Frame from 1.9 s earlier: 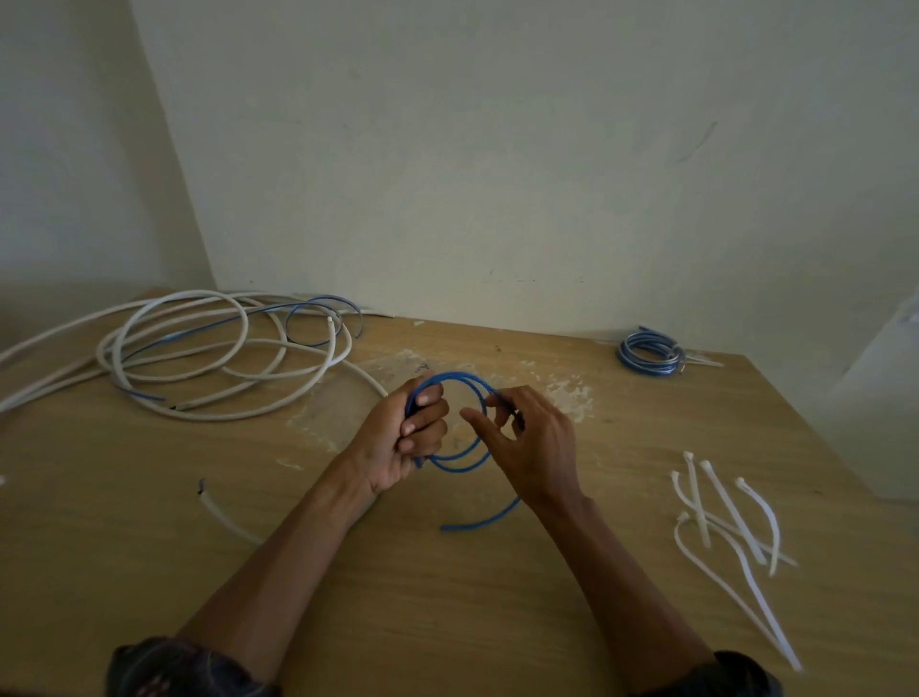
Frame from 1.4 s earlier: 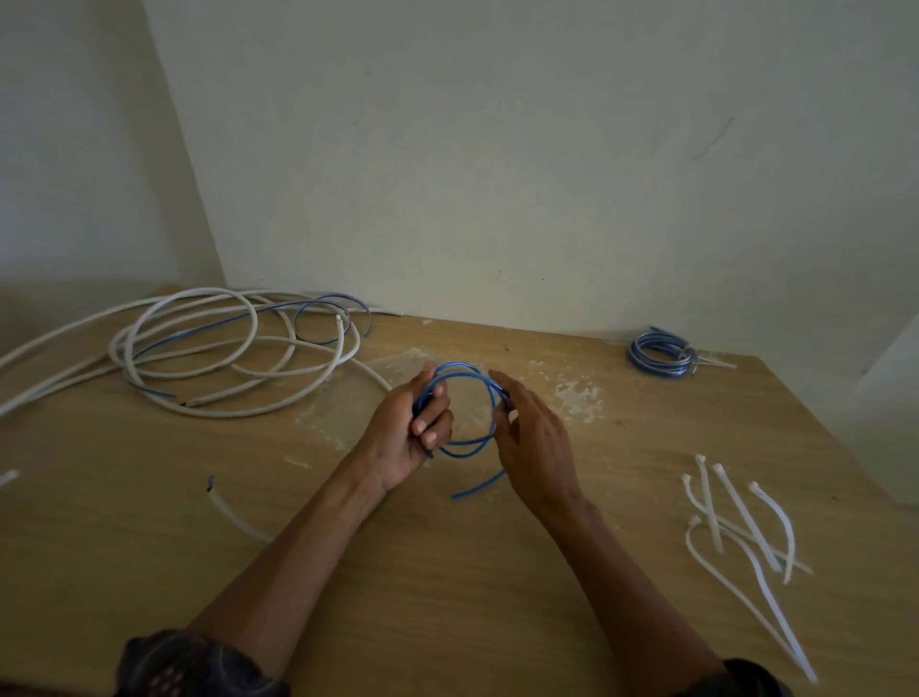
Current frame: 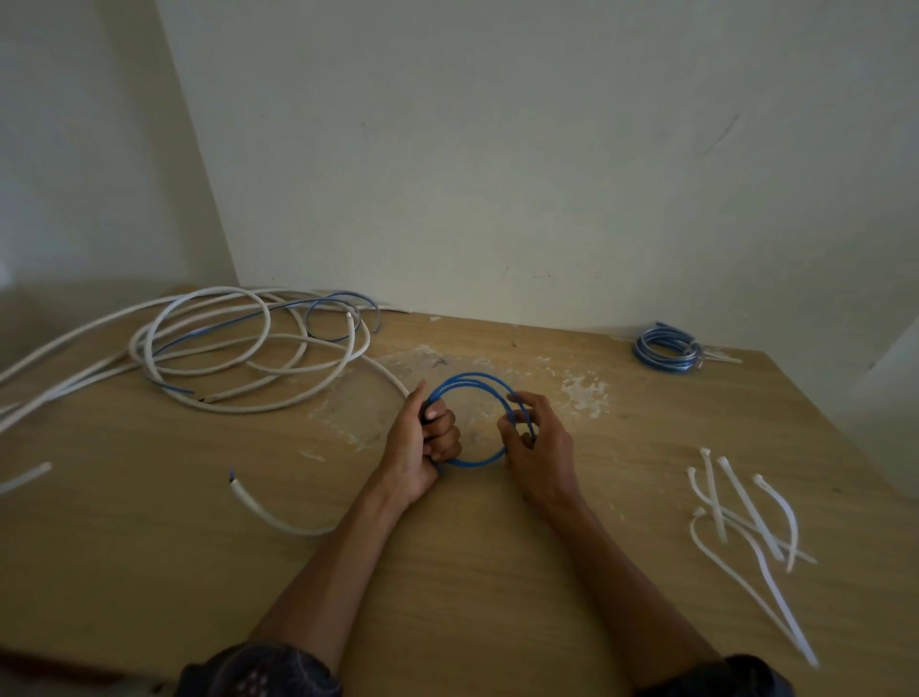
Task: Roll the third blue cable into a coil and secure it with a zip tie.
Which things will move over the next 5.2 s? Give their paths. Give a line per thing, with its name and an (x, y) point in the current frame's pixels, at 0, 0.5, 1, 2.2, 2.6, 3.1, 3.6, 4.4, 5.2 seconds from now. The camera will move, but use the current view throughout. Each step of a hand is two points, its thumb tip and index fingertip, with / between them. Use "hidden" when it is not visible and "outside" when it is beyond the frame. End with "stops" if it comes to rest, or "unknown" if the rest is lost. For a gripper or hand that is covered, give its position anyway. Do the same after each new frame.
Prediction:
blue cable: (474, 418) (480, 421) (462, 424) (441, 414) (445, 422) (473, 444) (475, 462) (496, 465) (536, 467)
left hand: (429, 387)/(436, 420) (443, 394)/(460, 417) (418, 393)/(425, 411) (408, 389)/(407, 405) (393, 378)/(434, 414) (424, 382)/(445, 434) (456, 413)/(477, 428) (478, 415)/(487, 436) (515, 410)/(523, 439)
right hand: (506, 421)/(513, 394) (521, 415)/(513, 387) (525, 417)/(519, 410) (485, 434)/(490, 426) (453, 454)/(455, 454) (510, 417)/(496, 395) (490, 425)/(491, 378) (498, 419)/(492, 404) (547, 407)/(537, 409)

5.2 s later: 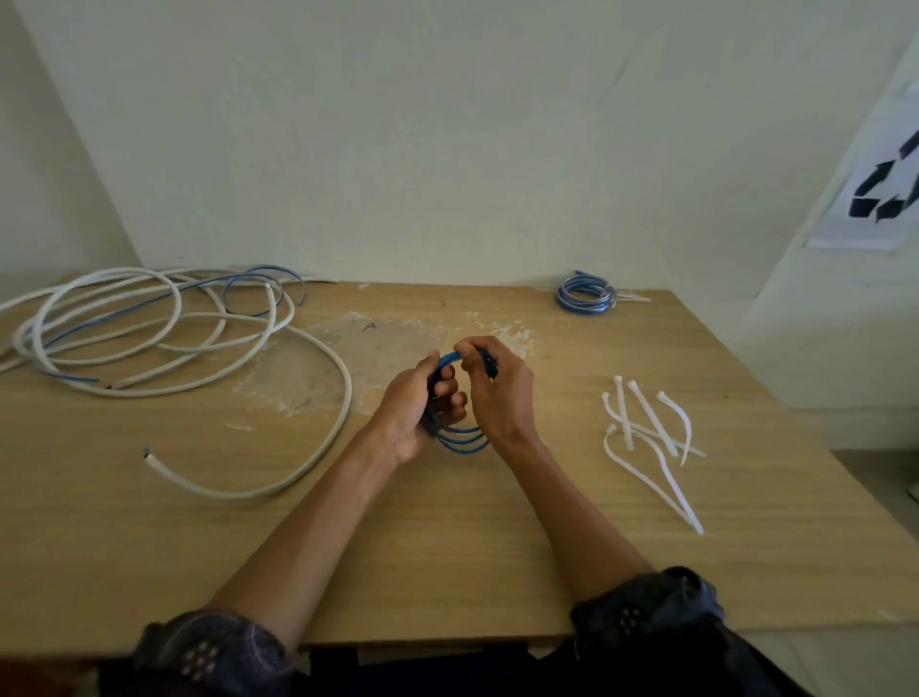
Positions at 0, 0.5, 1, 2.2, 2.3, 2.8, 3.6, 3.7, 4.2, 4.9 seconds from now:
blue cable: (461, 405) (469, 406) (481, 421) (444, 412) (440, 414) (455, 415) (460, 402) (459, 402) (458, 401) (447, 397)
white zip tie: (625, 412) (618, 408) (612, 405) (445, 399) (441, 401) (468, 349) (469, 353) (469, 353) (471, 354) (462, 363)
left hand: (437, 355)/(445, 380) (442, 368)/(428, 384) (451, 381)/(440, 397) (423, 361)/(429, 386) (425, 362)/(441, 381) (466, 365)/(467, 366) (468, 363)/(468, 359) (466, 363)/(465, 359) stops
right hand: (466, 348)/(458, 352) (551, 361)/(557, 376) (606, 395)/(626, 389) (448, 401)/(444, 384) (444, 403)/(438, 388) (470, 363)/(480, 348) (474, 363)/(478, 353) (475, 362)/(478, 354) (475, 363)/(478, 357) (465, 375)/(466, 367)

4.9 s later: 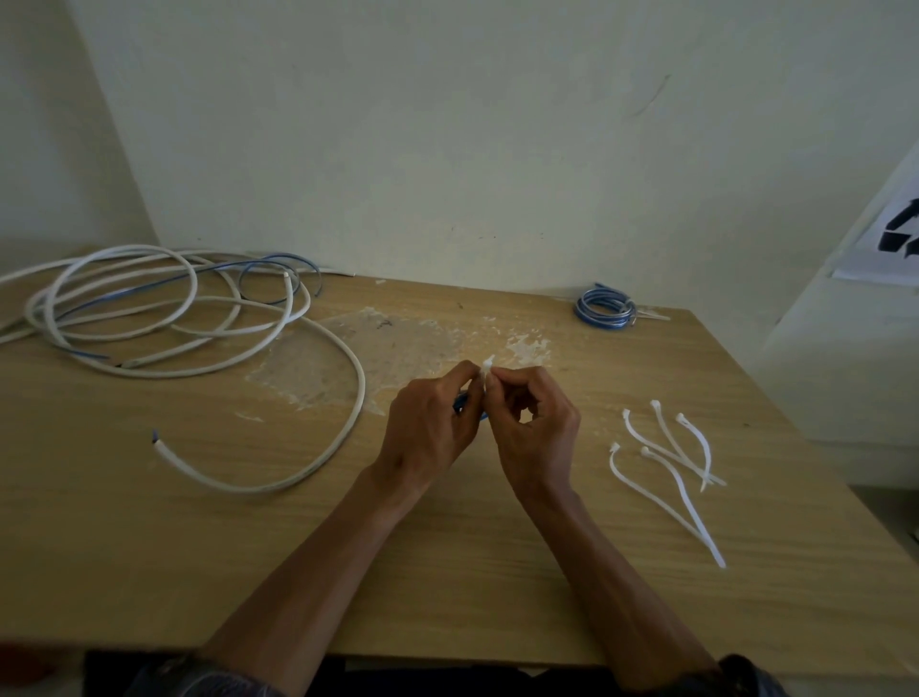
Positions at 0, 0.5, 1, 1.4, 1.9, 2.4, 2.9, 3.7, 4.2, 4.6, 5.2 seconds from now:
blue cable: (468, 405) (466, 427) (464, 413) (461, 411) (465, 426) (444, 416) (458, 401) (454, 401) (468, 417) (470, 440) (470, 448)
white zip tie: (487, 371) (475, 369) (455, 372) (493, 398) (477, 423) (481, 386) (482, 373) (481, 375) (483, 388) (483, 396) (488, 408)
left hand: (487, 376)/(485, 372) (465, 362)/(479, 364) (444, 351)/(466, 366) (436, 355)/(447, 354) (453, 378)/(449, 402) (443, 358)/(439, 374) (484, 377)/(481, 383) (480, 377)/(476, 382) (475, 378)/(482, 386) (477, 377)/(497, 383) (485, 378)/(506, 390)
right hand: (488, 384)/(490, 376) (482, 386)/(481, 376) (487, 379)/(486, 393) (473, 395)/(472, 384) (473, 412)/(461, 389) (475, 393)/(466, 394) (494, 378)/(482, 420) (487, 378)/(477, 420) (491, 384)/(491, 377) (495, 380)/(496, 374) (495, 381)/(492, 386)

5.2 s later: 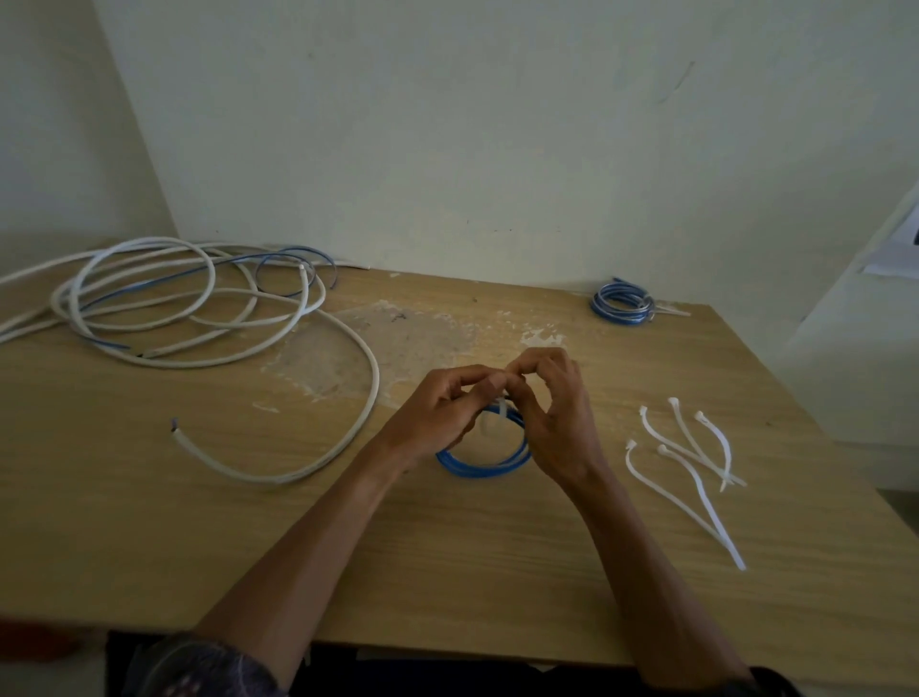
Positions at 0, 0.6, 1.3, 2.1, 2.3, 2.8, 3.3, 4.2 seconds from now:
blue cable: (484, 443) (499, 451) (502, 456) (510, 449) (506, 448) (517, 414) (523, 422) (600, 319)
white zip tie: (503, 402) (517, 408) (537, 365) (550, 360) (545, 360) (578, 342) (572, 347) (676, 308)
left hand: (501, 372)/(521, 384) (514, 385)/(533, 406) (518, 384)/(537, 407) (535, 393)/(531, 407) (528, 388)/(529, 404) (485, 367)/(501, 407) (498, 374)/(483, 416) (560, 337)/(549, 318)
right hand: (510, 375)/(507, 380) (575, 340)/(570, 340) (536, 360)/(528, 369) (546, 358)/(538, 367) (542, 359)/(532, 366) (562, 355)/(537, 381) (575, 356)/(539, 376) (630, 312)/(625, 325)

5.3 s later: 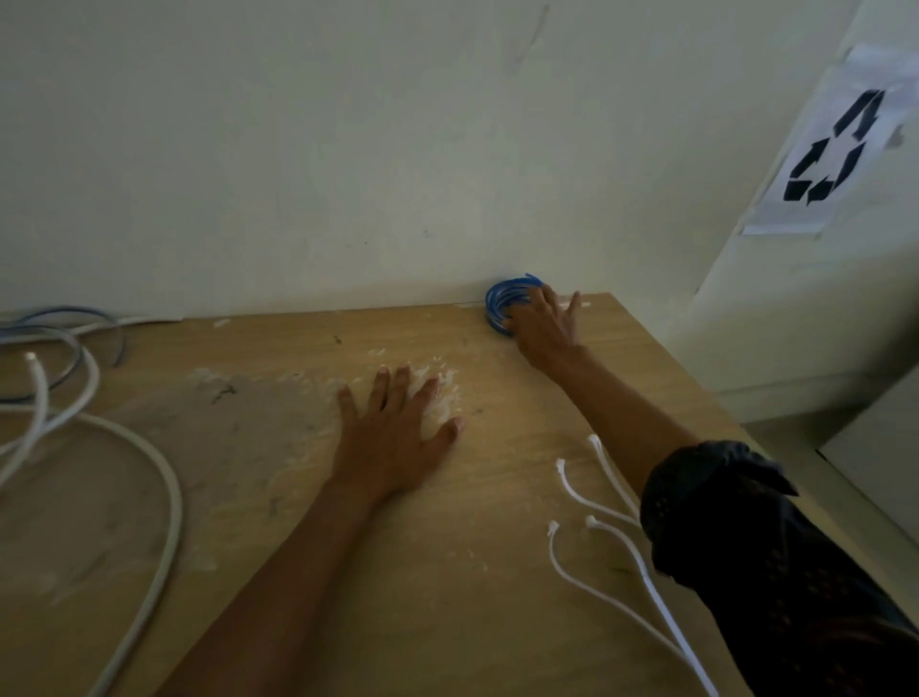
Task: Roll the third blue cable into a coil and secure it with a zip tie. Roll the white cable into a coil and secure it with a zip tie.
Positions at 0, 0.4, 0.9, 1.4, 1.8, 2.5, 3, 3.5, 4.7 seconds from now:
white cable: (174, 489) (174, 489) (174, 489) (174, 489) (134, 487) (274, 357) (332, 334) (337, 336) (243, 359)
left hand: (457, 418)/(432, 372) (458, 417)/(432, 373) (360, 536)/(355, 478) outside/(52, 682) outside (149, 628)/(146, 569) outside outside (32, 648)/outside
right hand: (513, 326)/(508, 312) (484, 337)/(484, 324) (385, 429)/(385, 411) (251, 560)/(215, 519) (152, 590)/(149, 501) (366, 409)/(350, 391) (444, 426)/(448, 396) (466, 426)/(461, 393) (336, 404)/(365, 371)

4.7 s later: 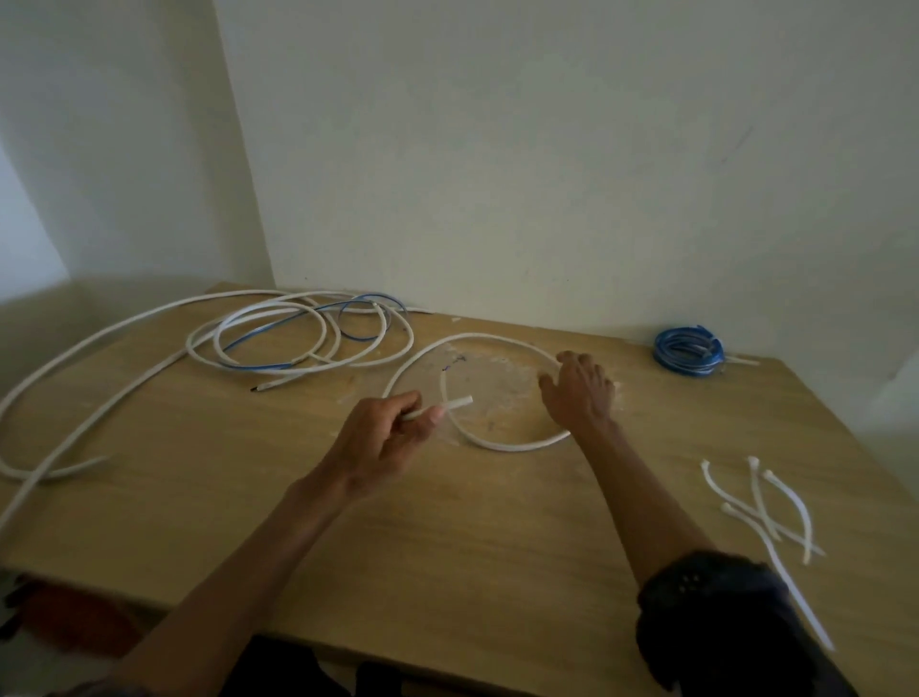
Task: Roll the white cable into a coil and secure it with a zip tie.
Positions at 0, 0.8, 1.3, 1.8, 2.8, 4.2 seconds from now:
white cable: (488, 336) (485, 309) (506, 258) (519, 355) (426, 357) (491, 392)
left hand: (440, 410)/(404, 437) (278, 363)/(286, 399) (287, 366)/(294, 394) (370, 337)/(394, 330) (307, 310)/(309, 334) (429, 360)/(426, 400)
right hand: (541, 376)/(561, 363) (424, 375)/(403, 371) (405, 289)/(415, 279) (380, 352)/(379, 348) (495, 330)/(523, 334) (509, 303)/(531, 325)

